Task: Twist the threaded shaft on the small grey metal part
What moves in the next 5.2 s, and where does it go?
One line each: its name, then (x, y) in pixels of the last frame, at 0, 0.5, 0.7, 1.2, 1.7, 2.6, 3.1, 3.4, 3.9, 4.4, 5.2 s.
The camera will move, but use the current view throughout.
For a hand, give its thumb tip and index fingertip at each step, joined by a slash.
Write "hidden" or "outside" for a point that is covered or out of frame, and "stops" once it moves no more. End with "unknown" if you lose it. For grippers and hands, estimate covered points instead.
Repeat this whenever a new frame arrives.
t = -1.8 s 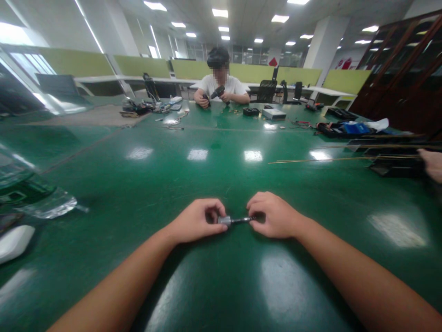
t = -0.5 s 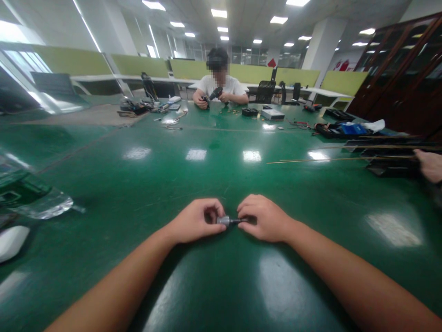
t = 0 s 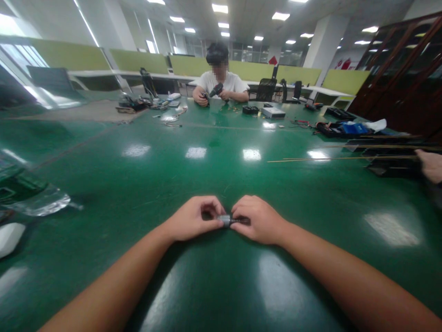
left hand: (225, 225)/(221, 219) (225, 229)/(215, 224) (226, 226)/(218, 222) (225, 231)/(225, 222) (225, 237)/(224, 222) (225, 229)/(227, 221) stops

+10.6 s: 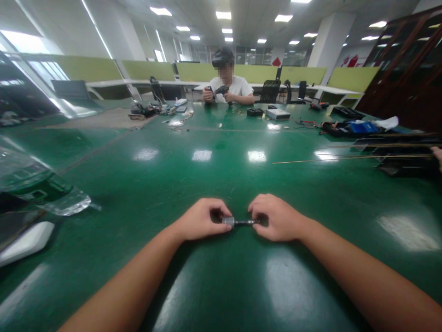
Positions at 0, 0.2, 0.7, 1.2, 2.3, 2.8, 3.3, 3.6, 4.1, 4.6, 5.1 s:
left hand: (231, 228)/(231, 222) (231, 228)/(231, 221) (231, 228)/(231, 221) (230, 229)/(216, 221) (230, 229)/(225, 221) stops
right hand: (257, 226)/(257, 224) (258, 226)/(258, 224) (260, 226)/(260, 224) (262, 224)/(262, 223) (258, 224)/(258, 222) (240, 226)/(242, 223) (245, 231)/(243, 223) (244, 228)/(243, 224) stops

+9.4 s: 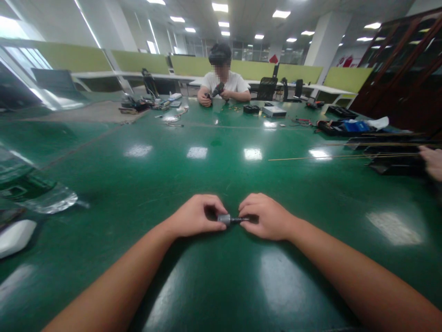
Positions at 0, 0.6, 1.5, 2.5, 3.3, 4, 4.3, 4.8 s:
right hand: (244, 225)/(241, 223) (245, 225)/(242, 224) (247, 225)/(245, 223) (250, 224)/(248, 223) (252, 224)/(249, 223) (254, 223)/(250, 222) (257, 221)/(254, 221) (253, 222)/(250, 221)

